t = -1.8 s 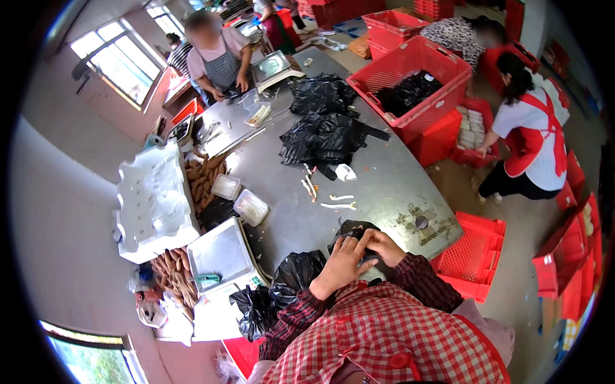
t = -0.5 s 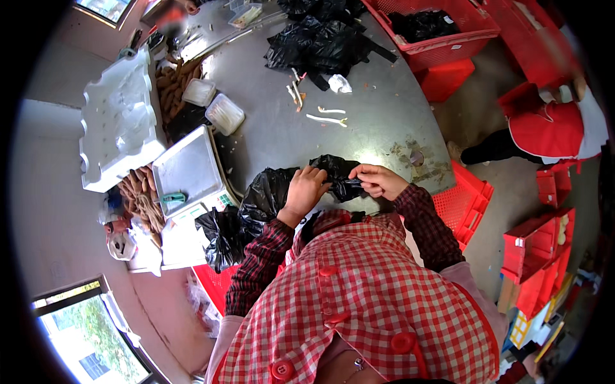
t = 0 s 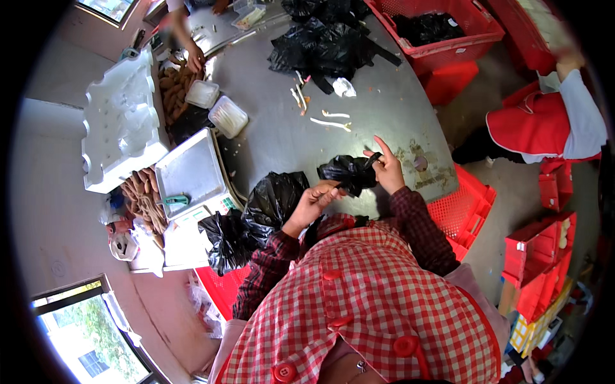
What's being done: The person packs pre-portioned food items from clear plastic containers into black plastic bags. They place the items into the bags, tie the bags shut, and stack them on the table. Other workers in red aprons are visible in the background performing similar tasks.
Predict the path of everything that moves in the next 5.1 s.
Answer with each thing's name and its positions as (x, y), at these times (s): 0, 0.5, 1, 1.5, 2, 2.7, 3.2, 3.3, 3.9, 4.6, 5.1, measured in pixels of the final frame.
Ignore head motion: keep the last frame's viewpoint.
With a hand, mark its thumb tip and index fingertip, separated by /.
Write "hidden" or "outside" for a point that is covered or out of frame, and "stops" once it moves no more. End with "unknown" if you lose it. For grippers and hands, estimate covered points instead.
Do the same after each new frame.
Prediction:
small filled black plastic bag: (348, 174) (336, 170) (343, 181) (338, 193) (335, 188) (334, 172) (324, 176) stops
large tied black plastic bag: (275, 203) (275, 203) (275, 203) (279, 204) (293, 200) (305, 193) (302, 198) stops
tied black bag with white label: (228, 240) (228, 240) (228, 240) (228, 240) (228, 240) (228, 240) (228, 240) (228, 237) (244, 225) (238, 223) (228, 232)
left hand: (335, 192)/(342, 197) (346, 179)/(348, 165) (350, 223)/(349, 211) (264, 210)/(252, 204) (272, 199)/(256, 196) (283, 196)/(259, 192) (215, 229)/(196, 220) (207, 236)/(190, 233) (231, 231)/(214, 228) (235, 235)/(218, 229) (204, 228)/(198, 212)
right hand: (375, 163)/(376, 138) (350, 182)/(351, 153) (369, 163)/(369, 150) (359, 178)/(356, 167) (350, 183)/(351, 181) (352, 164)/(354, 154) (329, 144)/(331, 136) (319, 138)/(320, 130) (271, 150)/(272, 147) (199, 127)/(194, 115) (211, 137)/(206, 129)

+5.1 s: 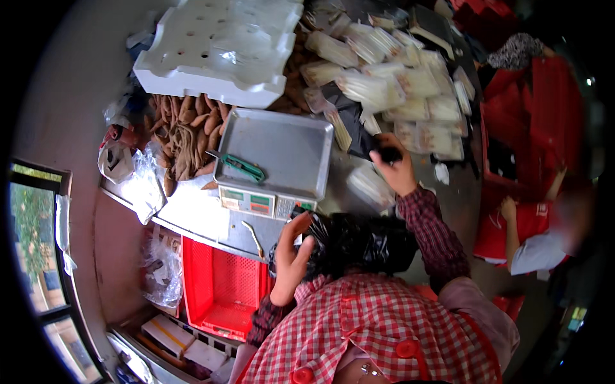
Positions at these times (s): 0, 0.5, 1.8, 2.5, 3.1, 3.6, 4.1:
flat black plastic bag: (354, 125) (397, 213) (213, 228) (174, 123) hidden hidden hidden
left hand: (316, 241)/(303, 215) (368, 221)/(380, 218) (202, 257)/(192, 255) (169, 147)/(160, 142) (199, 177)/(198, 145) (210, 160)/(205, 146) (242, 230)/(249, 225)
right hand: (372, 155)/(372, 143) (430, 242)/(432, 237) (421, 236)/(416, 225) (416, 243)/(414, 235) (417, 266)/(418, 259) (412, 262)/(410, 256) (423, 253)/(423, 253)

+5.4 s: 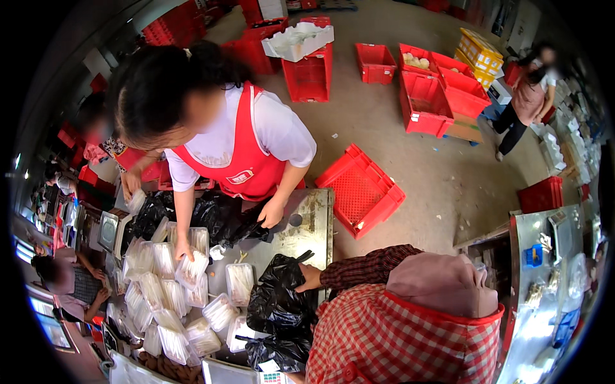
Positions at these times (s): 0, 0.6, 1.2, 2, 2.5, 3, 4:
small filled black plastic bag: (284, 275) (264, 241) (261, 243) hidden hidden (266, 239) (266, 239)
large tied black plastic bag: (278, 305) (260, 267) (257, 269) (278, 273) stops
tied black bag with white label: (279, 352) (269, 300) (273, 300) (293, 309) (296, 318) (288, 311) (245, 304)
bunch of empty black plastic bags: hidden hidden (144, 222) (147, 211) (149, 213) (113, 183) (267, 356)
left hand: (268, 344)/(273, 336) (275, 322)/(282, 310) (300, 306)/(297, 301) (306, 309)/(308, 307) (302, 306)/(304, 306) (310, 305)/(308, 304) (289, 372)/(291, 368)
right hand: (296, 291)/(298, 262) (275, 241)/(276, 228) (278, 237)/(274, 218) (164, 208)/(165, 192) (163, 220)/(160, 213) (110, 173)/(111, 164) (284, 317)/(278, 311)

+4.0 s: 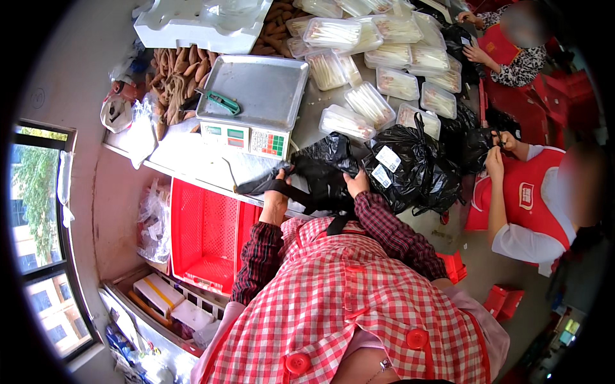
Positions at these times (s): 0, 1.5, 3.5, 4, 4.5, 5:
bunch of empty black plastic bags: (327, 161) (329, 140) stops
thin black plastic carrier bag: (293, 187) (333, 139) (336, 153) (324, 168) (306, 165) (299, 165)
clear plastic container of white stalks: (347, 123) (347, 123) (347, 123) (347, 123) (337, 123) (382, 112)
left hand: (280, 169)/(284, 171) (303, 163)/(297, 161) (295, 153)/(291, 154) (306, 177)/(306, 166) (257, 165)/(253, 163) (247, 160)/(252, 152)
right hand: (344, 174)/(351, 168) (356, 143)/(346, 147) (344, 168)/(344, 155) (327, 173)/(334, 174) (342, 129)/(349, 117) (403, 113)/(385, 108)

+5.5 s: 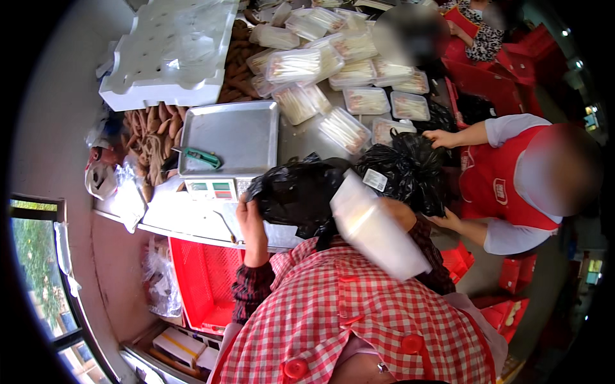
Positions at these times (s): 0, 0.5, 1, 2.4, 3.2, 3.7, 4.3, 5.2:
thin black plastic carrier bag: (296, 194) (314, 180) (306, 175) (318, 207) (309, 209) (316, 215) (311, 209) (304, 208)
clear plastic container of white stalks: (378, 228) (342, 200) (317, 181) hidden (320, 210) hidden hidden hidden
left hand: (251, 197)/(257, 189) (304, 219)/(301, 210) (283, 199)/(287, 189) (296, 210)/(297, 185) (253, 206)/(247, 189) (271, 226)/(273, 195) (326, 243)/(323, 207) (288, 233)/(282, 235)
right hand: (375, 209)/(346, 211) (323, 186)/(318, 181) (307, 197)/(313, 181) (336, 220)/(336, 212) (351, 201)/(360, 199) (332, 201)/(318, 199) (311, 234)/(302, 235) (307, 197)/(305, 168)

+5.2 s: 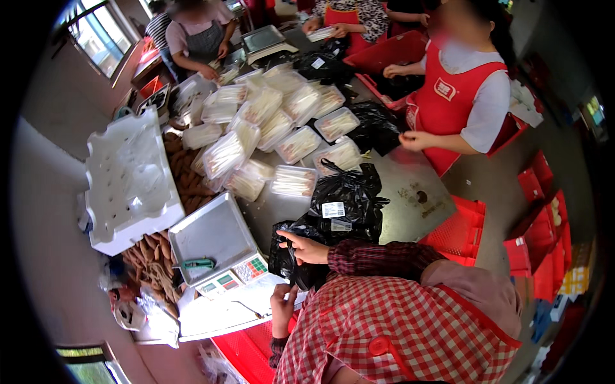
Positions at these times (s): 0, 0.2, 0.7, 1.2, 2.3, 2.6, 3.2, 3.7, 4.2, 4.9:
thin black plastic carrier bag: (296, 263) (298, 252) (300, 256) (296, 263) (300, 265) (293, 269) (298, 268) (315, 267) (375, 262) (433, 260)
left hand: (295, 289)/(292, 293) (267, 286)/(276, 288) (280, 272)/(278, 260) (284, 282)/(282, 282) (281, 279)/(283, 279) (282, 273)/(283, 272) (289, 264)/(291, 264) (310, 260)/(312, 260) (379, 257)/(378, 258) (439, 254)/(435, 255)
right hand: (293, 253)/(279, 231) (291, 255)/(286, 228) (282, 273)/(267, 245) (283, 250)/(281, 247) (287, 252)/(285, 248) (293, 282)/(281, 264) (296, 272)/(289, 261) (316, 269)/(311, 259) (373, 264)/(371, 256) (428, 254)/(428, 247)

